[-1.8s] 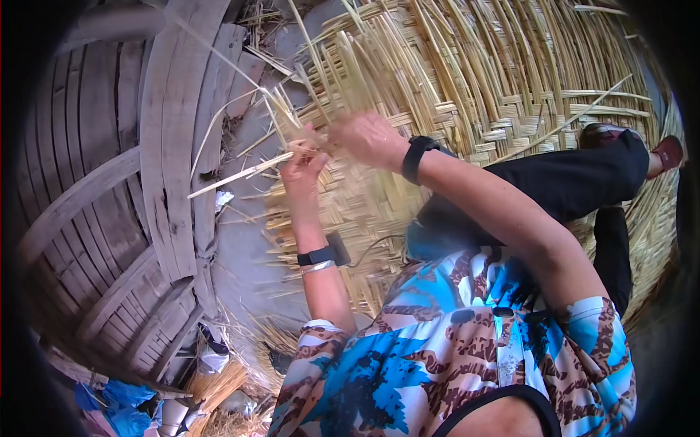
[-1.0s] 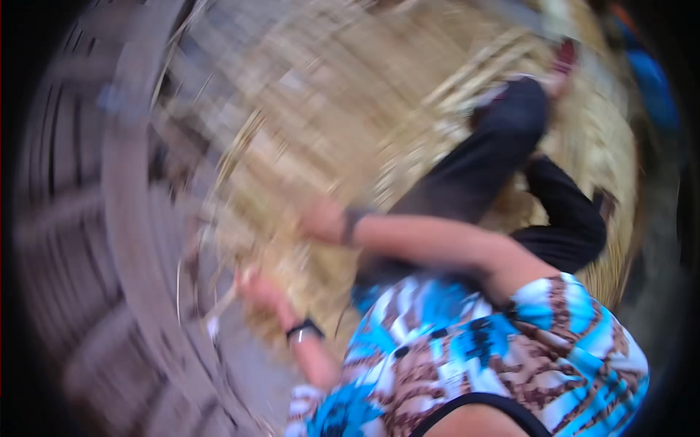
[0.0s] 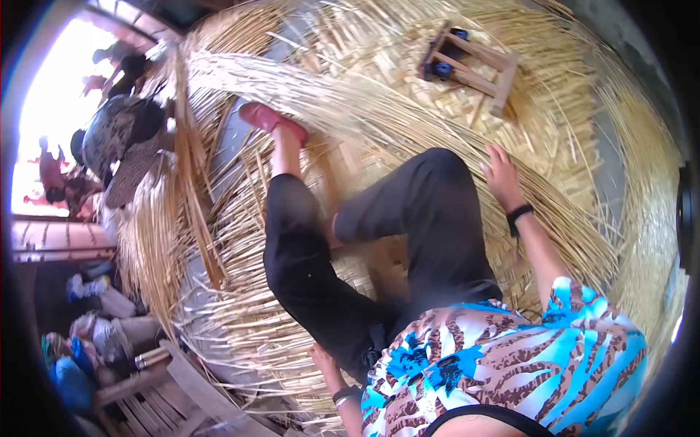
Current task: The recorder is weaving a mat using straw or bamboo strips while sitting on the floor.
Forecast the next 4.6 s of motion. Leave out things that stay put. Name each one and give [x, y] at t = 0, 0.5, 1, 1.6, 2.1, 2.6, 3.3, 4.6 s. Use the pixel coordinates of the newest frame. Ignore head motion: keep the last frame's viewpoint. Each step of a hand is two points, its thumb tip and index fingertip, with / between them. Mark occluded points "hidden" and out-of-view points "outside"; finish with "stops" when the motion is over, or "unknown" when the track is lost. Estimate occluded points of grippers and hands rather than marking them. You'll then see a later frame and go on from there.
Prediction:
left hand: [334, 342]/[321, 341] [329, 320]/[310, 335] [338, 310]/[317, 326] [330, 307]/[313, 322] [338, 316]/[318, 330] [331, 306]/[313, 320] [325, 321]/[311, 333] [260, 252]/[256, 256]
right hand: [485, 167]/[489, 147] [494, 223]/[493, 201] [497, 189]/[506, 171] [505, 192]/[519, 176] [510, 191]/[522, 179] [525, 187]/[538, 178] unknown

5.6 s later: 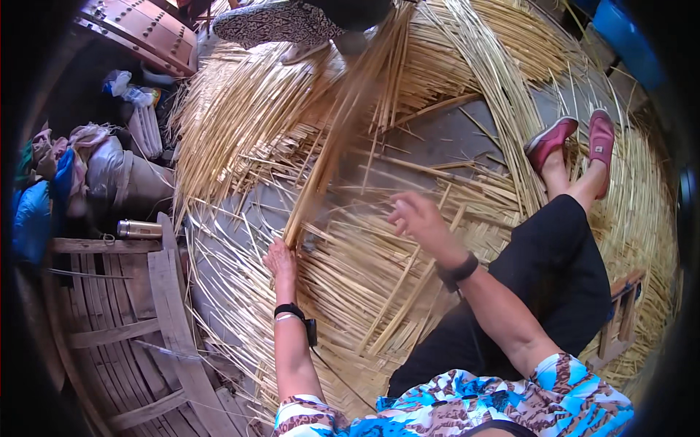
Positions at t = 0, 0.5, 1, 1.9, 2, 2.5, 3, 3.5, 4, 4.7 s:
bundle of brownish reed strips: [341, 126] [322, 111] [357, 100] [281, 299] stops
flat reed strip: [399, 284] [399, 284] [399, 284] [399, 284] [399, 284] [417, 257] [432, 244] [401, 243] [335, 277] [336, 254]
left hand: [292, 246]/[281, 244] [256, 213]/[250, 214] [320, 179]/[302, 178] [297, 215]/[264, 190] [305, 218]/[275, 197] [386, 307]/[377, 308] [401, 314]/[388, 311] [389, 317]/[383, 318] [366, 335]/[365, 344] [375, 324]/[371, 329]
right hand: [400, 204]/[393, 204] [405, 190]/[390, 192] [410, 184]/[397, 184] [424, 182]/[414, 182] [437, 175]/[426, 174] [421, 237]/[417, 237] [419, 298]/[421, 295] [403, 303]/[401, 302] [386, 297]/[387, 293] [386, 300]/[387, 299]

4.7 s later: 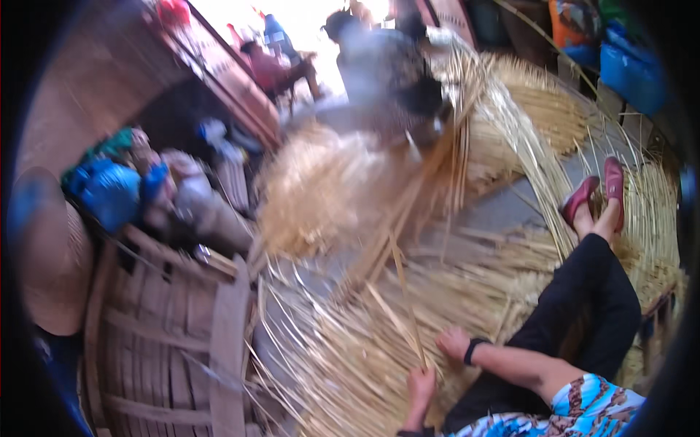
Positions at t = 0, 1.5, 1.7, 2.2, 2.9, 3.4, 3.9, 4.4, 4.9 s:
flat reed strip: [408, 300] [409, 312] [380, 296] [374, 312] [441, 281] [499, 283] [496, 291] stops
left hand: [436, 365]/[430, 372] [425, 367]/[420, 373] [425, 360]/[420, 366] [422, 363]/[422, 366] [436, 350]/[434, 351] [441, 360]/[434, 364] [404, 365]/[404, 375] [409, 366]/[408, 372] [410, 363]/[409, 370]
right hand: [447, 347]/[447, 347] [435, 350]/[435, 349] [438, 343]/[441, 339] [446, 351]/[446, 349] [471, 298]/[470, 304] [480, 302]/[485, 305] [459, 311]/[470, 309] [423, 332]/[423, 332] [428, 325]/[426, 324]

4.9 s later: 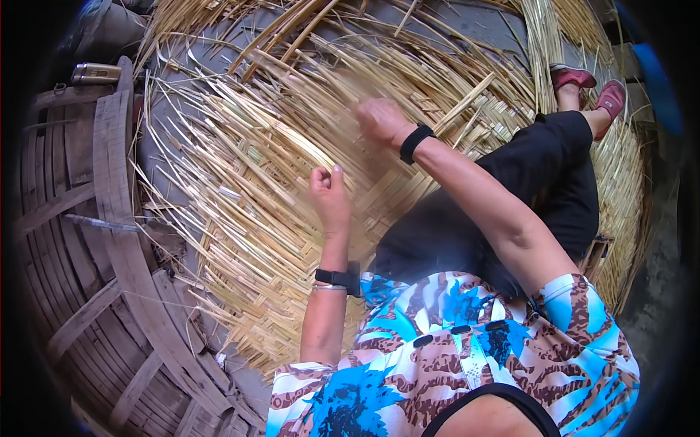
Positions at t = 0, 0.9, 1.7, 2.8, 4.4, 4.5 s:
flat reed strip: hidden hidden [441, 79] [448, 80] [409, 43] [414, 43]
left hand: [335, 167]/[333, 178] [336, 168]/[333, 179] [377, 159]/[379, 147] [433, 117]/[421, 110] [402, 84]/[396, 95] [404, 84]/[398, 94]
right hand: [362, 119]/[360, 118] [348, 144]/[350, 139] [377, 139]/[368, 117] [565, 239]/[566, 231] [588, 218]/[589, 208] [586, 210]/[587, 200]

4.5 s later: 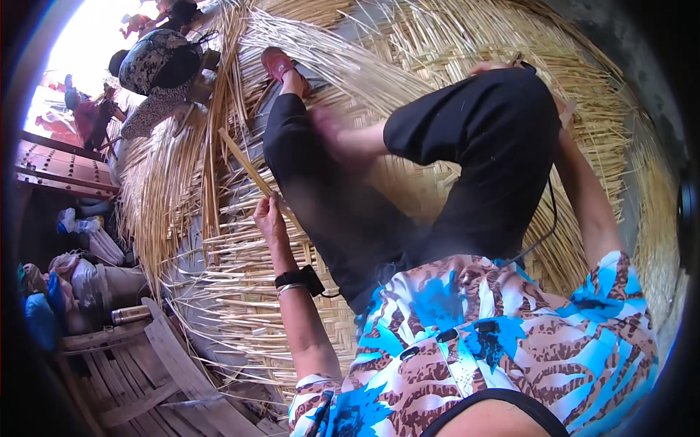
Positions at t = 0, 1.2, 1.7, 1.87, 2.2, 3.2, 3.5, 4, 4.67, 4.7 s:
flat reed strip: [247, 165] [281, 182] [305, 156] [325, 141] [345, 129] [276, 157] [306, 174] [380, 167] [366, 179] [381, 191]
small wooden stool: [547, 93] [558, 84] stops
left hand: [273, 192]/[278, 201] [297, 210]/[300, 209] [303, 191]/[301, 195] [317, 178]/[316, 179] [325, 171]/[323, 172] [268, 190]/[279, 197] [300, 195]/[307, 200] [316, 196]/[319, 204] [286, 218]/[292, 224] [286, 219]/[292, 225]
right hand: [484, 76]/[476, 69] [385, 117]/[392, 117] [533, 65]/[535, 72] [619, 115]/[620, 115] [618, 166]/[614, 166] [307, 82]/[320, 75] [326, 136]/[334, 133] [275, 128]/[282, 131] [300, 206]/[298, 204] [298, 207]/[294, 205]

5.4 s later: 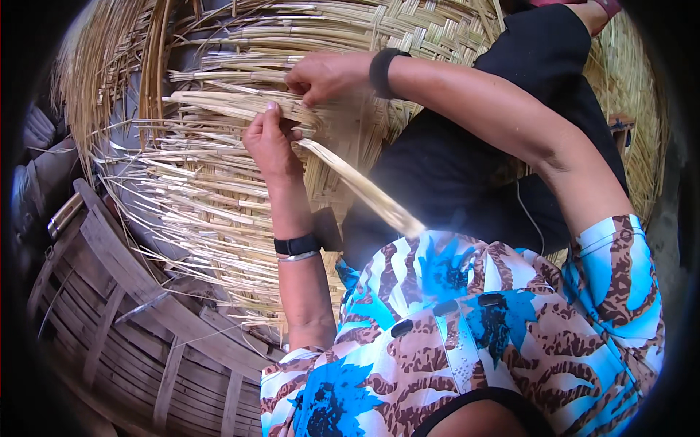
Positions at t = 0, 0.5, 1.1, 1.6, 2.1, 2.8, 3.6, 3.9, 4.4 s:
flat reed strip: [363, 188] [358, 242] [379, 212] [380, 63] [350, 67] [328, 41] [328, 41] [328, 41] [323, 24]
left hand: [271, 102]/[283, 117] [267, 123]/[285, 143] [265, 130]/[274, 128] [270, 108]/[278, 106] [295, 86]/[305, 87] [185, 129]/[197, 93] [166, 174]/[158, 166] [283, 105]/[267, 103] [324, 104]/[301, 102]
right hand: [308, 107]/[307, 93] [304, 103]/[299, 89] [296, 121]/[293, 112] [301, 115]/[297, 106] [280, 87]/[279, 98] [366, 25]/[349, 19] outside/[343, 4] [340, 21]/[342, 20] [346, 17]/[350, 22]

